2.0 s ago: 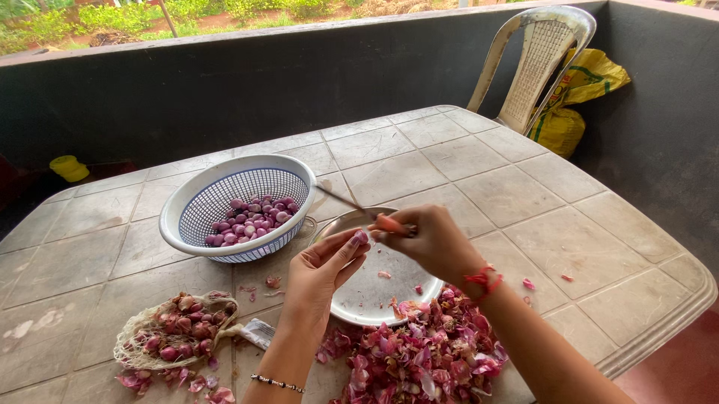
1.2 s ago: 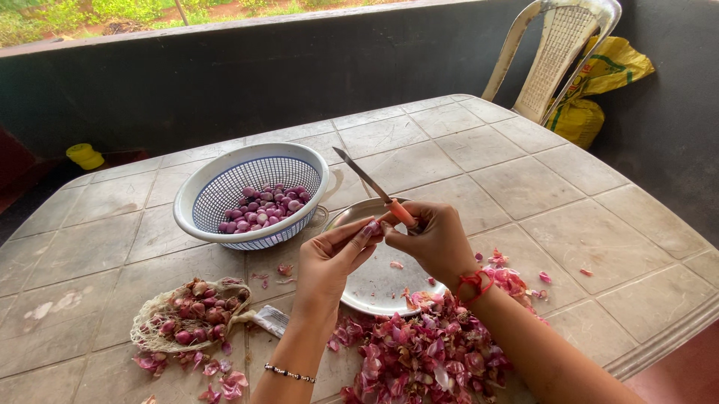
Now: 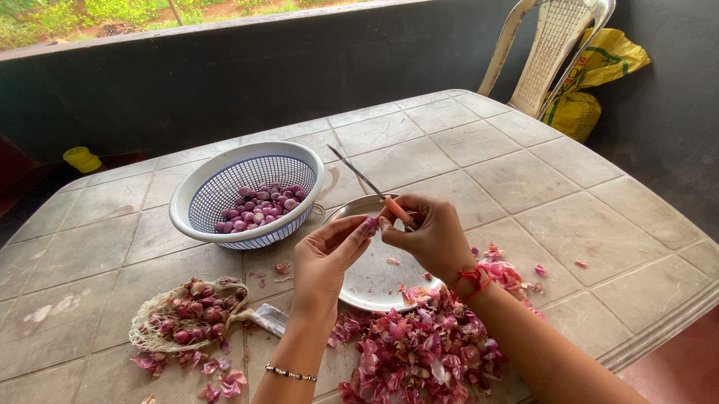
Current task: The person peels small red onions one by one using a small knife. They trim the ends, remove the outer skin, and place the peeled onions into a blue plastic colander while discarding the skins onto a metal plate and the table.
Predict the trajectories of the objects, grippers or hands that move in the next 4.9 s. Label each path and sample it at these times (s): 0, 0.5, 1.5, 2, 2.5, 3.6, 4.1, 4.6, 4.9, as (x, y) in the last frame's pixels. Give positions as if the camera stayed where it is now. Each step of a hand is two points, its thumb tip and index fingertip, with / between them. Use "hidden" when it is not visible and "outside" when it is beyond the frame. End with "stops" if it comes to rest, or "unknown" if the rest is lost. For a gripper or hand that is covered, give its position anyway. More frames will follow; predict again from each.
small knife with orange handle: (374, 190) (368, 203) (386, 181) (386, 176) (392, 173) (369, 216) (388, 180) (533, 154) (356, 214)
left hand: (366, 229)/(368, 218) (368, 230)/(370, 220) (369, 229)/(366, 201) (369, 234)/(370, 219) (368, 234)/(368, 220) (367, 236)/(358, 215) (376, 237)/(367, 213) (370, 232)/(380, 224) (357, 229)/(371, 227)
right hand: (384, 232)/(384, 220) (375, 238)/(376, 224) (383, 217)/(383, 206) (384, 217)/(386, 205) (386, 209)/(387, 207) (383, 228)/(380, 220) (391, 213)/(386, 207) (518, 211)/(503, 198) (371, 238)/(373, 220)

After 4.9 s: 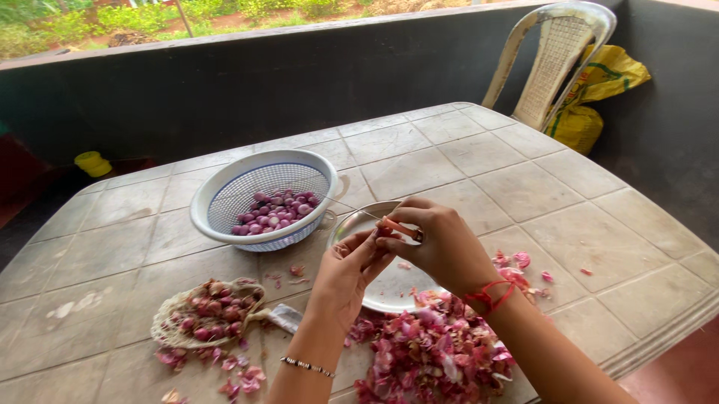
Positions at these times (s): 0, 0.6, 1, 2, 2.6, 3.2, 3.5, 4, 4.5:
small knife with orange handle: (374, 218) (414, 260) (381, 169) (191, 289) (218, 257) (402, 203) (425, 244) (414, 251) (406, 249)
small red onion: (381, 232) (359, 219) hidden hidden hidden hidden hidden hidden hidden
left hand: (374, 232)/(387, 230) (357, 218)/(366, 218) (288, 220)/(295, 221) (151, 312)/(150, 310) (154, 302)/(134, 301) (379, 264)/(369, 251) (389, 249)/(382, 240) (379, 247)/(382, 246) (374, 247)/(381, 247)
right hand: (389, 240)/(390, 224) (426, 310)/(444, 308) (384, 217)/(392, 214) (214, 298)/(200, 290) (242, 291)/(236, 275) (405, 225)/(399, 216) (436, 252)/(423, 239) (429, 261)/(413, 244) (420, 261)/(404, 241)

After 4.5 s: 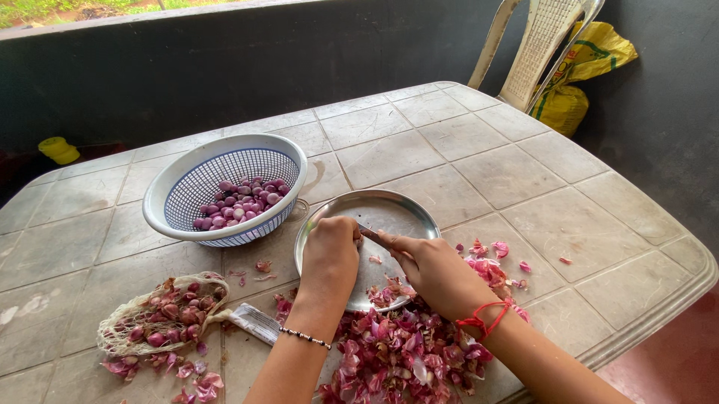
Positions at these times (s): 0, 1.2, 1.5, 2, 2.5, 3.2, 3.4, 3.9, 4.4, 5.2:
small knife with orange handle: (380, 239) (392, 208) (361, 203) (362, 192) (427, 194) (348, 183) (346, 186) (405, 186) (470, 189) (379, 189)
small red onion: (358, 239) (355, 235) (356, 221) (363, 217) (355, 206) (360, 204) (359, 207) (387, 215) (394, 217) (381, 216)
left hand: (348, 237)/(355, 237) (355, 238)/(351, 228) (354, 226)/(354, 213) (361, 222)/(358, 214) (347, 210)/(355, 202) (351, 211)/(353, 202) (353, 214)/(354, 202) (377, 220)/(382, 208) (388, 226)/(389, 214) (373, 223)/(376, 212)
right hand: (395, 253)/(377, 231) (392, 226)/(399, 226) (362, 217)/(366, 228) (367, 216)/(364, 221) (442, 229)/(438, 222) (369, 212)/(367, 202) (368, 218)/(367, 207) (421, 220)/(418, 204) (470, 226)/(468, 212) (391, 222)/(394, 206)

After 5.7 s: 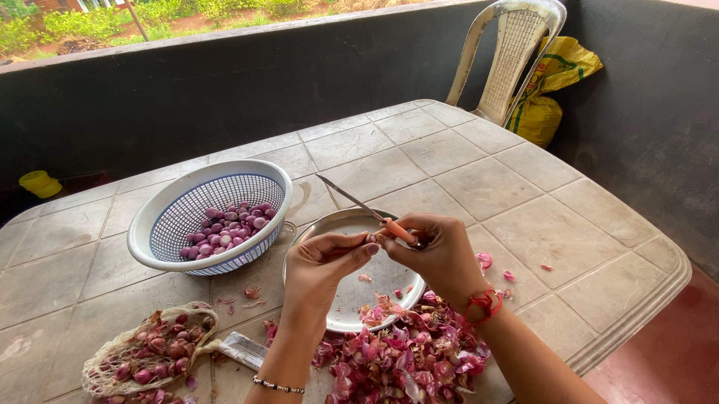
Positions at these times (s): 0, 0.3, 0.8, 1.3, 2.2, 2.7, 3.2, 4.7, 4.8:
small knife with orange handle: (370, 211) (373, 205) (368, 213) (374, 208) (386, 199) (392, 197) (420, 209) (377, 190) (403, 198)
small red onion: (374, 239) (376, 237) (373, 240) (378, 240) (382, 236) (355, 221) (357, 230) (348, 235) (345, 236)
left hand: (366, 250)/(365, 235) (370, 249)/(368, 234) (367, 251)/(365, 236) (371, 248)/(372, 233) (374, 246)/(377, 228) (343, 229)/(348, 213) (347, 235)/(356, 218) (344, 235)/(355, 225) (340, 235)/(350, 227)
right hand: (384, 244)/(383, 235) (386, 241)/(385, 230) (385, 243)/(386, 233) (387, 245)/(388, 234) (393, 236)/(391, 220) (397, 237)/(398, 223) (435, 241)/(421, 231) (386, 229)/(388, 213) (414, 228)/(415, 216)

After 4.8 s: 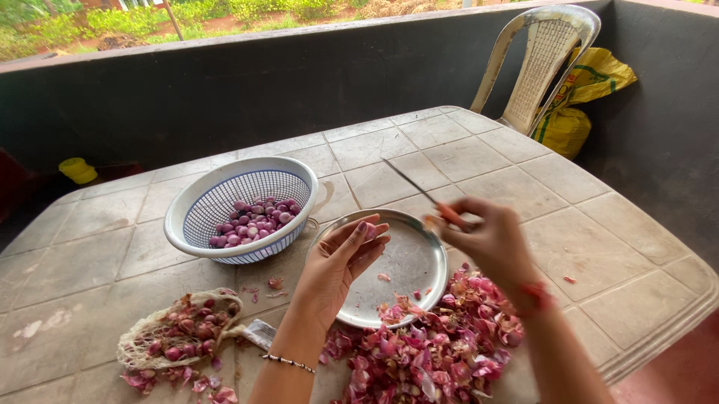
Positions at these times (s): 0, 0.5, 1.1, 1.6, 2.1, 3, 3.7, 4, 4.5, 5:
small knife with orange handle: (427, 196) (401, 218) (379, 269) (361, 264) (380, 248) (384, 201) (400, 224) (468, 226) (367, 220) (374, 222)
small red onion: (368, 230) (364, 245) (353, 266) (351, 266) (354, 263) (378, 232) (385, 236) (384, 236) (371, 229) (374, 235)
left hand: (364, 229)/(374, 222) (372, 246)/(369, 238) (352, 265)/(351, 259) (352, 264)/(349, 259) (356, 264)/(349, 257) (373, 236)/(377, 222) (376, 233)/(386, 232) (375, 233)/(385, 228) (359, 231)/(367, 227) (362, 235)/(371, 233)
right hand: (436, 226)/(438, 215) (411, 234)/(408, 220) (397, 285)/(388, 268) (373, 274)/(362, 260) (380, 260)/(387, 243) (386, 232)/(388, 222) (415, 240)/(409, 226) (475, 249)/(482, 238) (382, 231)/(379, 223) (387, 234)/(384, 224)

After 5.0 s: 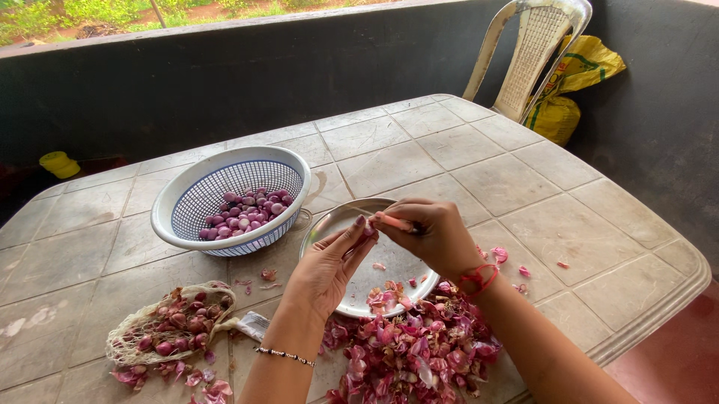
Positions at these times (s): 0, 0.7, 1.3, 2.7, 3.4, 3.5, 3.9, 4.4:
small knife with orange handle: (368, 213) (364, 210) (353, 242) (377, 189) (387, 183) (379, 187) (373, 193) (374, 193)
left hand: (357, 227)/(366, 225) (358, 230)/(367, 228) (355, 237)/(358, 232) (359, 229)/(361, 215) (361, 225)/(363, 210) (363, 226)/(364, 211) (367, 230)/(365, 214) (370, 229)/(371, 214)
right hand: (382, 226)/(379, 215) (385, 230)/(380, 217) (381, 246)/(377, 232) (382, 226)/(375, 215) (387, 221)/(379, 213) (384, 224)/(377, 216) (381, 227)/(375, 219) (386, 229)/(381, 220)

